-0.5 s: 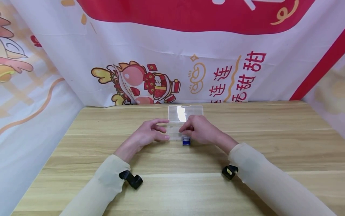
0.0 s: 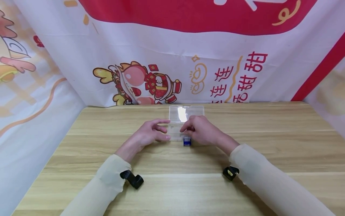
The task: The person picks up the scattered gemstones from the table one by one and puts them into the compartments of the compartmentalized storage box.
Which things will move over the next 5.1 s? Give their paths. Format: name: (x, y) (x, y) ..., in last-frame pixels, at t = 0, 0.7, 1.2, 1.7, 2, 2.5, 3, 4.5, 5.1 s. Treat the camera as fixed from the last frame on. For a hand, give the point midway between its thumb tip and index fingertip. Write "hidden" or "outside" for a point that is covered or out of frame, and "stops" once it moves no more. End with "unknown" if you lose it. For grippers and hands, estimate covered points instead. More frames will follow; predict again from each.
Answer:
small pale gemstone: hidden (225, 150) (225, 150) (225, 150) (224, 149) (217, 138) (207, 132) (184, 129) (178, 130)
right hand: (180, 133) (202, 131) (219, 146) (221, 150) (221, 149) (215, 140) (206, 134) (182, 131) (175, 133)

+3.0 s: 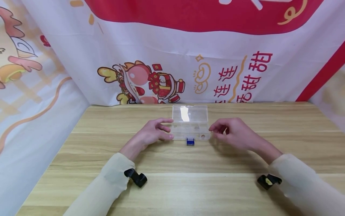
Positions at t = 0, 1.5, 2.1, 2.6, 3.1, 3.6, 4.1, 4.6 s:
small pale gemstone: (211, 131) (187, 129) (181, 130) (176, 132) stops
right hand: (209, 134) (185, 131) (179, 133) (173, 132) stops

